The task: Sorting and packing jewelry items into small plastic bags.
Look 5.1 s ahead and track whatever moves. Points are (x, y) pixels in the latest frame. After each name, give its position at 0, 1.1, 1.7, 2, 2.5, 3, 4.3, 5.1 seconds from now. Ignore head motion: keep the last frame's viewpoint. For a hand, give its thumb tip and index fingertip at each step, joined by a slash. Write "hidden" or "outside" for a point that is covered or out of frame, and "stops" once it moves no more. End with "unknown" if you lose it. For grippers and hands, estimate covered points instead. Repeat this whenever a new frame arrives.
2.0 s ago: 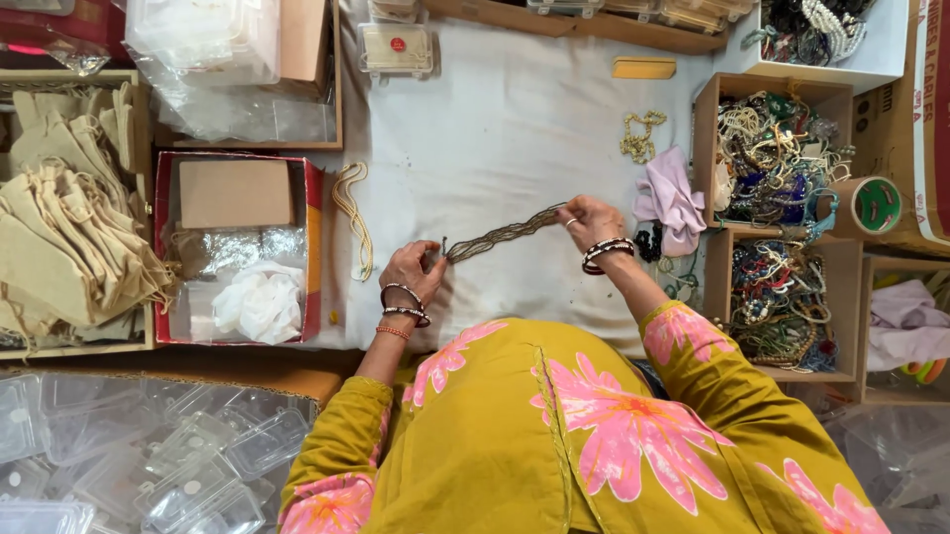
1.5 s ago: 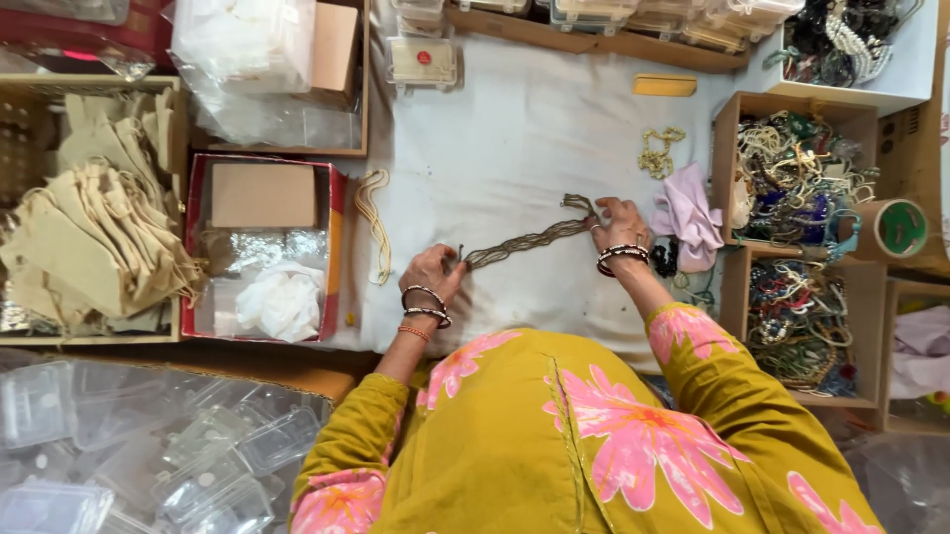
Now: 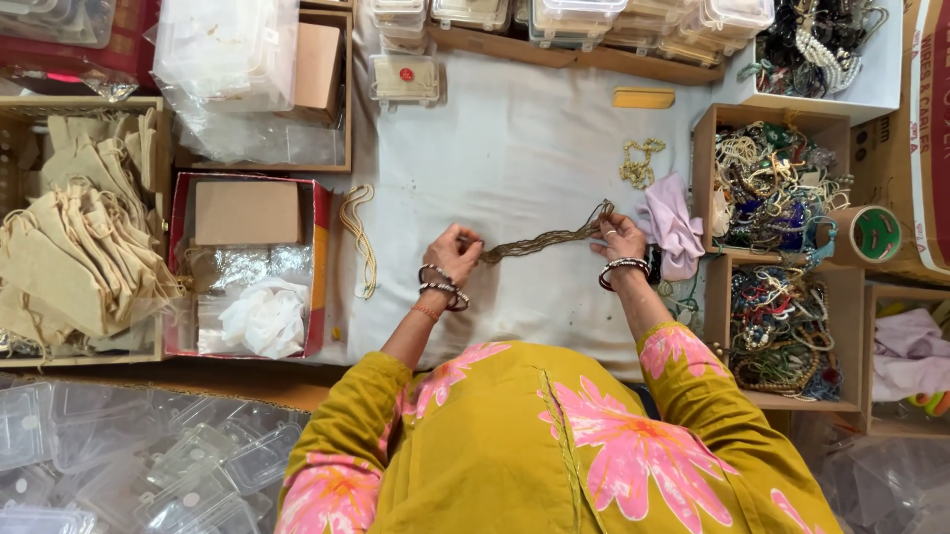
dark bronze multi-strand bead necklace: (552, 237) (526, 242) (536, 240) (534, 239) (527, 237) (532, 249) (522, 251) (520, 239)
left hand: (480, 243)/(474, 242) (514, 260)/(505, 233) (508, 263)/(496, 251) (515, 259)/(499, 253) (521, 248)/(508, 240) (510, 246)/(512, 238) (513, 260)/(511, 243) (500, 263)/(509, 227)
right hand: (604, 221)/(601, 216) (544, 255)/(543, 244) (565, 251)/(570, 235) (557, 247)/(567, 237) (526, 263)/(531, 246) (557, 230)/(547, 233) (539, 252)/(535, 238) (539, 242)/(543, 234)

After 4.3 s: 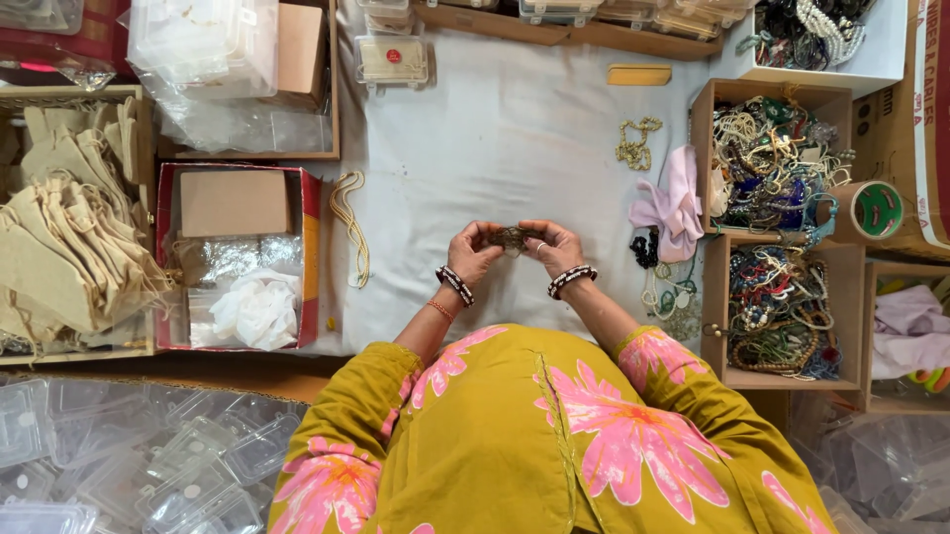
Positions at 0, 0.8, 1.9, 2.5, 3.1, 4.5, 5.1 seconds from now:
dark bronze multi-strand bead necklace: (511, 239) (508, 227) (532, 237) (519, 245) (523, 243) (481, 236) (513, 240)
left hand: (502, 247)/(500, 230) (488, 252)/(496, 215) (504, 268)/(508, 264) (503, 247)/(521, 247) (501, 255)/(519, 252) (463, 194)/(477, 175) (496, 244)/(511, 233)
right hand: (528, 239)/(524, 225) (528, 230)/(531, 221) (563, 223)/(554, 223) (532, 253)/(516, 226) (540, 244)/(520, 219) (508, 276)/(494, 284) (539, 240)/(512, 251)

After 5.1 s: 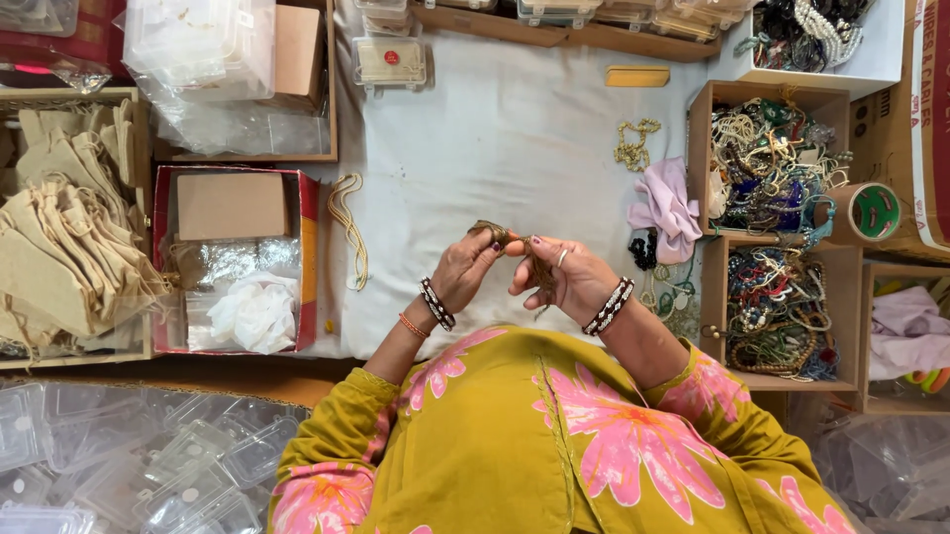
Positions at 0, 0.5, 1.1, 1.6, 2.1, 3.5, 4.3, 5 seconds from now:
dark bronze multi-strand bead necklace: (512, 242) (524, 253) (514, 275) (496, 239) (489, 233) (506, 252) (512, 249) (516, 250)
left hand: (495, 246)/(510, 234) (515, 274)/(530, 286) (511, 255)/(537, 269) (476, 220)/(509, 217) (483, 227)/(504, 217) (501, 254)/(515, 250) (514, 252)/(519, 247) (514, 256)/(513, 252)
right hand: (538, 241)/(511, 253) (576, 190)/(528, 204) (520, 276)/(506, 231) (511, 263)/(498, 269) (510, 267)/(497, 278) (522, 244)/(510, 248) (526, 248)/(518, 245) (524, 252)/(517, 245)

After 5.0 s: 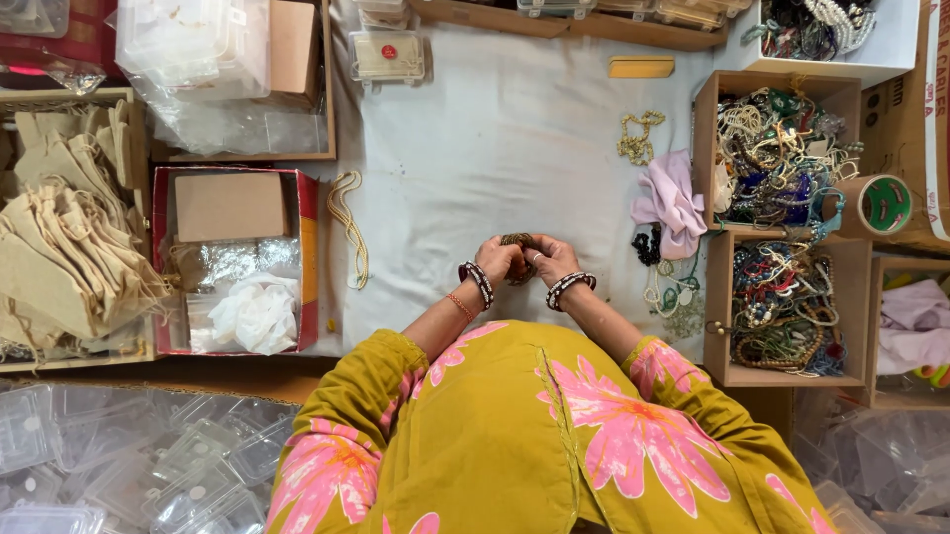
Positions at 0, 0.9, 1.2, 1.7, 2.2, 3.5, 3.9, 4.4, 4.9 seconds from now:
dark bronze multi-strand bead necklace: (518, 246) (531, 256) (531, 244) (537, 239) (529, 232) stops
left hand: (517, 253)/(516, 249) (516, 232)/(526, 241) (515, 240)/(516, 226) (510, 243)/(515, 219) (495, 253)/(501, 237) (175, 294)/(167, 283) (94, 322)/(67, 322) (199, 146)/(179, 134) (204, 116)/(166, 100)
right hand: (526, 248)/(520, 241) (538, 242)/(532, 233) (543, 233)/(538, 225) (564, 247)/(568, 235) (557, 255)/(560, 231) (534, 257)/(547, 214) stops

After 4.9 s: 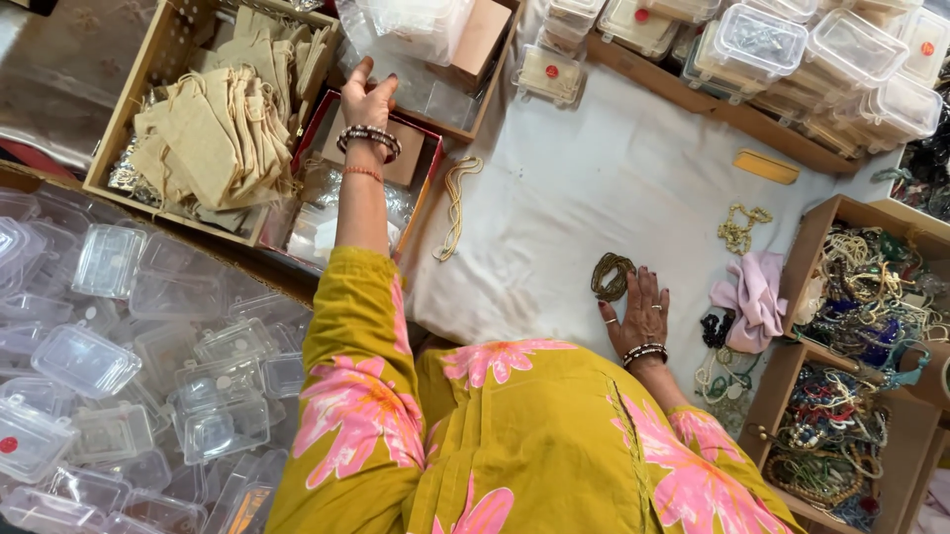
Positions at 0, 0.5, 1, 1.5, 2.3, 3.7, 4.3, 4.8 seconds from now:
dark bronze multi-strand bead necklace: (612, 276) (612, 276) (612, 276) (612, 276) (612, 280) (586, 298) (584, 302) (580, 290)
small clear plastic bag: hidden (374, 90) (583, 232) (550, 229) (527, 235) (548, 258) (553, 254) (551, 263)
left hand: (396, 78)/(370, 57) (394, 114)/(372, 79) (540, 223)/(544, 208) (528, 253)/(536, 234) (556, 277)/(549, 276) (568, 282)/(571, 279) (573, 290)/(577, 285) (589, 305)/(575, 284)
right hand: (603, 305)/(631, 272) (603, 302)/(631, 269) (603, 306)/(631, 270) (601, 309)/(630, 273) (618, 302)/(603, 277) (589, 294)/(590, 274) (589, 291)/(582, 282) (594, 297)/(589, 277)

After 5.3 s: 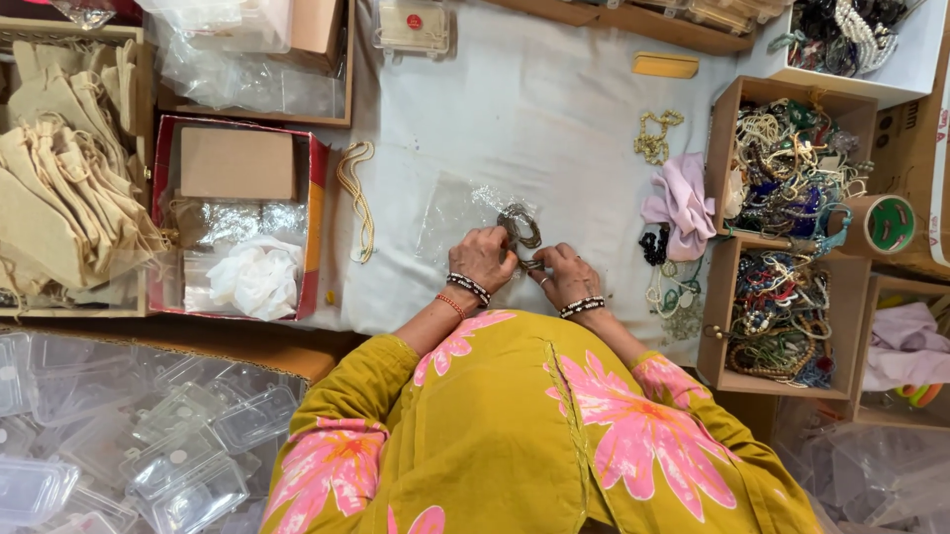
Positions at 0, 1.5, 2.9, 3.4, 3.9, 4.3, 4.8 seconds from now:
dark bronze multi-strand bead necklace: (520, 231) (500, 217) hidden (549, 228) (523, 203) (516, 231) (514, 228)
small clear plastic bag: (475, 218) (473, 214) (519, 199) (535, 206) (525, 209) (511, 253) (516, 219)
left hand: (510, 251)/(502, 245) (510, 262)/(506, 254) (493, 223)/(497, 210) (498, 226)/(506, 217) (467, 222)/(492, 205) (486, 282)/(510, 266) (489, 218)/(490, 220)
right hand: (533, 275)/(539, 255) (560, 232)/(553, 224) (564, 198)/(562, 194) (581, 198)/(577, 192) (578, 223)/(570, 216) (549, 276)/(530, 260) (543, 226)/(539, 231)

